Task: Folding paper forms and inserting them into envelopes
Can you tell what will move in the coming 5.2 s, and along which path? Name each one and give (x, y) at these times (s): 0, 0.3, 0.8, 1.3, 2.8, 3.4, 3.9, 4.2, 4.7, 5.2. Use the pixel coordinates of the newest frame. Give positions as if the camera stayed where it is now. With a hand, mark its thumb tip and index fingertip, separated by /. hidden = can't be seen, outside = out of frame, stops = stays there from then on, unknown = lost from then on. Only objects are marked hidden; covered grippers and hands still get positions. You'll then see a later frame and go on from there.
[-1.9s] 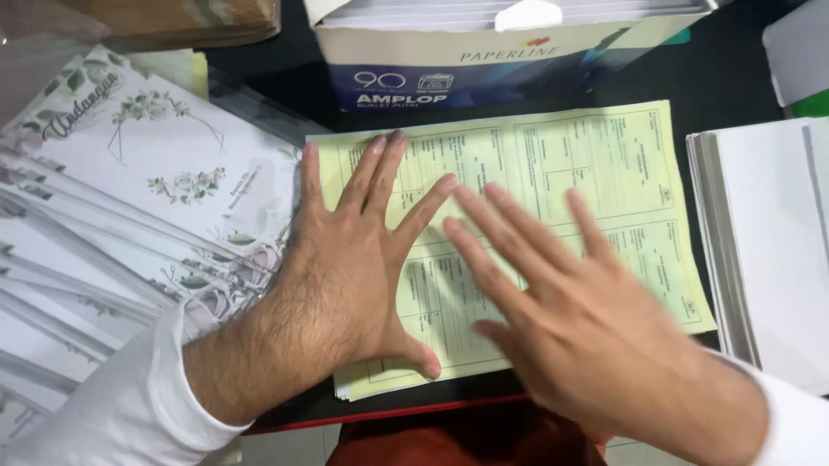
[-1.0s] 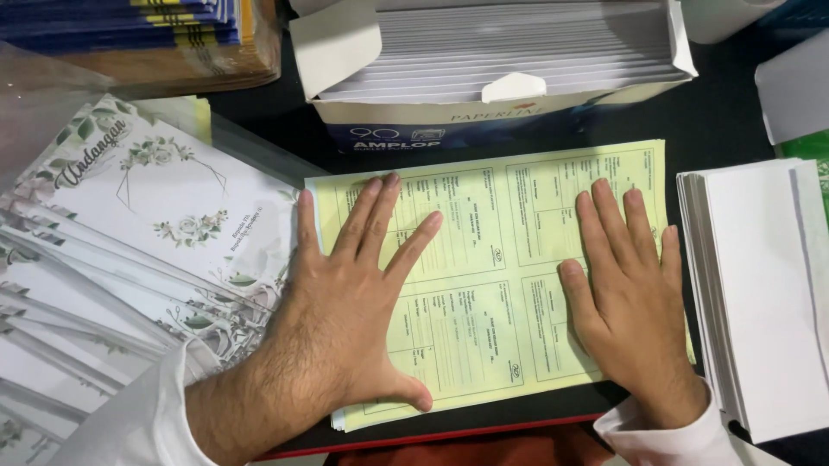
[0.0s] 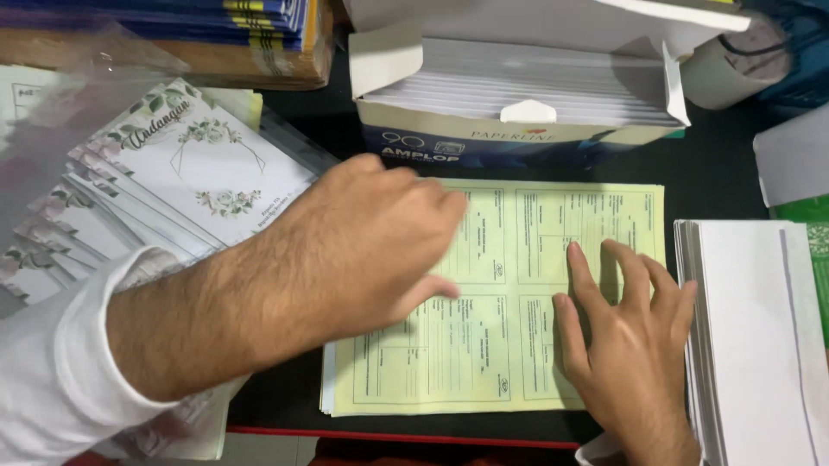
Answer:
white envelope with patterned flap: hidden hidden hidden outside (582, 329) (658, 398) (640, 362) (724, 379) (788, 343) (788, 343)
white creased grid form: hidden hidden hidden hidden hidden (548, 276) (505, 250) (497, 247) (458, 237) (520, 261)
left hand: (466, 301)/(434, 218) (471, 42)/(511, 52) (456, 82)/(488, 75) outside/(597, 1) (560, 340)/(547, 324) (507, 241)/(494, 258) (480, 210)/(468, 222) (468, 215)/(460, 217) (422, 220)/(413, 219) (497, 225)/(489, 217)
right hand: (561, 302)/(570, 250) (562, 308)/(574, 250) (560, 295)/(574, 244) (565, 294)/(573, 246) (627, 370)/(604, 346) (717, 425)/outside (664, 450)/outside (684, 436)/(661, 417) outside/(798, 347) (805, 402)/(740, 338)

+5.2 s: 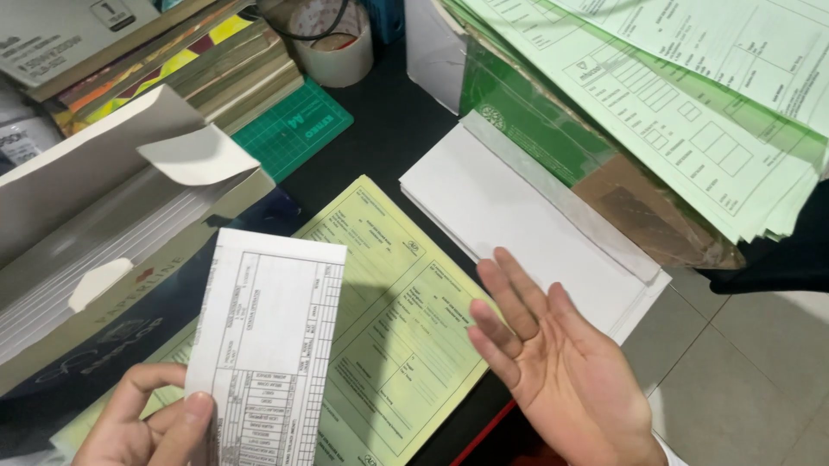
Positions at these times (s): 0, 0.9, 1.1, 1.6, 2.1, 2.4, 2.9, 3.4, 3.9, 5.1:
white creased grid form: (266, 362) (273, 420) outside (323, 400) outside outside outside outside outside (302, 421)
left hand: (199, 367)/(190, 364) (243, 449)/(236, 394) outside/(275, 422) outside/(145, 386) outside outside outside outside outside outside/(224, 447)
right hand: (523, 294)/(459, 274) (458, 390)/(467, 290) (391, 389)/(396, 263) (449, 325)/(471, 272) outside/(327, 423) outside/(314, 428) outside/(309, 442) outside/(295, 445) outside (349, 373)/(330, 333)

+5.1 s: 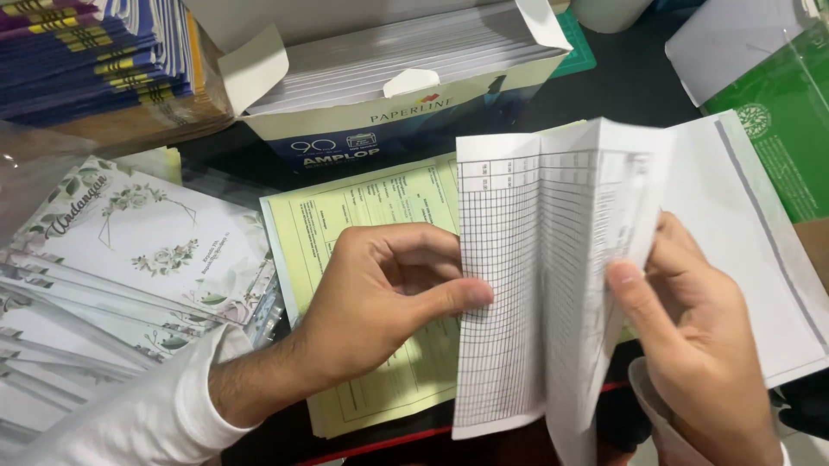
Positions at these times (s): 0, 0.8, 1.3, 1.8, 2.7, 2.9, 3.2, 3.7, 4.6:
white creased grid form: (551, 285) (553, 294) (562, 272) (513, 276) (454, 255) (458, 250) (454, 255) (461, 259) (464, 260)
left hand: (489, 301)/(472, 272) (435, 294)/(469, 269) (428, 262)/(432, 219) (335, 296)/(349, 234) (430, 390)/(446, 284) (425, 371)/(437, 280) (421, 368)/(419, 285) (405, 348)/(400, 265) (379, 243)/(325, 171)
right hand: (615, 266)/(588, 230) (691, 241)/(685, 236) unknown

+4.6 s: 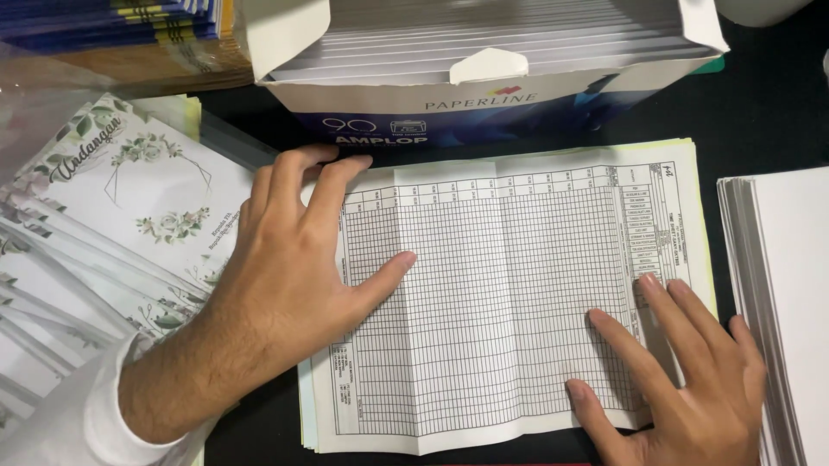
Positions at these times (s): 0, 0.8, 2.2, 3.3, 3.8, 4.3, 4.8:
white creased grid form: (508, 300) (509, 301) (511, 297) (526, 304) (485, 315) (465, 329) (501, 317)
left hand: (411, 261)/(362, 164) (413, 270)/(382, 166) (563, 362)/(607, 268) (562, 264)/(558, 192) (561, 263)/(545, 190) (554, 234)/(497, 177) (548, 242)/(496, 192)
right hand: (571, 379)/(596, 318) (584, 376)/(615, 311) (586, 409)/(584, 349) (573, 446)/(589, 370) outside/(469, 418) (380, 460)/(384, 448) (388, 464)/(401, 440)

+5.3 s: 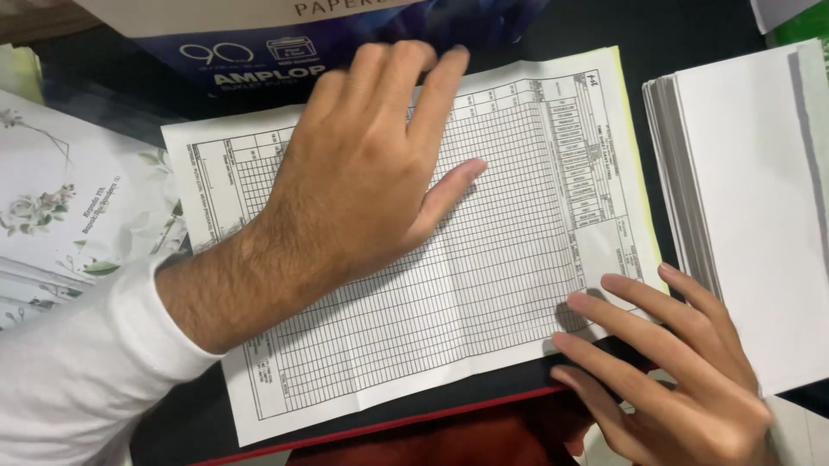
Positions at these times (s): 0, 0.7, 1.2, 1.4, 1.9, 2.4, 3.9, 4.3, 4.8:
white creased grid form: (421, 246) (427, 240) (408, 228) (419, 227) (409, 235) (413, 216) (434, 225) (426, 233) (432, 221)
left hand: (489, 167)/(457, 55) (350, 200)/(332, 77) (246, 212)/(164, 62) (208, 256)/(126, 118) (362, 419)/(343, 304) (354, 363)/(347, 282) (571, 359)/(631, 289) (623, 342)/(679, 294) (649, 307)/(679, 295)
right hand: (552, 371)/(549, 342) (535, 362)/(554, 309) (537, 329)/(559, 264) unknown

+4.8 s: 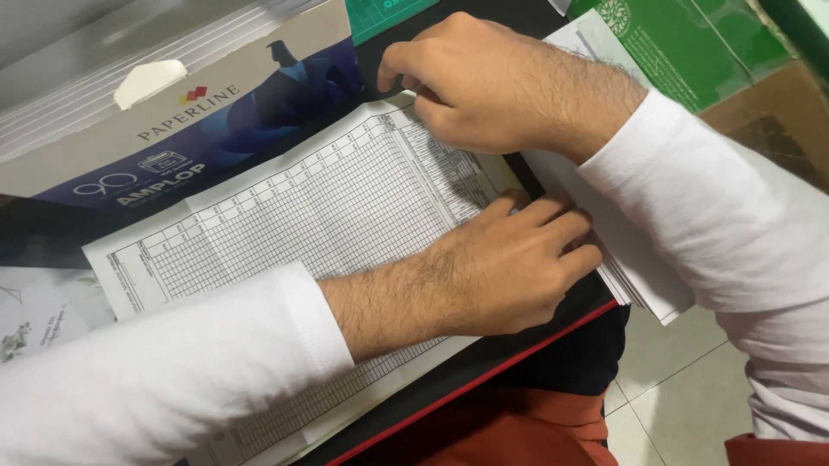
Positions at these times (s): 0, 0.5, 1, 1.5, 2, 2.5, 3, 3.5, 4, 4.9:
white creased grid form: (324, 265) (285, 307) (244, 334) (246, 341) (283, 290) (315, 274) (327, 271) (315, 264) stops
left hand: (555, 279)/(573, 261) (281, 254)/(287, 207) (193, 252)/(158, 219) (182, 252)/(158, 227) (229, 260)/(171, 220) (256, 271)/(268, 217) (388, 256)/(394, 188) (382, 256)/(392, 184) (387, 264)/(396, 175) (402, 282)/(401, 168)
right hand: (433, 94)/(389, 89) (457, 231)/(416, 200) outside outside outside (229, 453)/(258, 454) outside/(270, 463) (381, 316)/(379, 275) (450, 313)/(430, 255) (499, 367)/(487, 296)

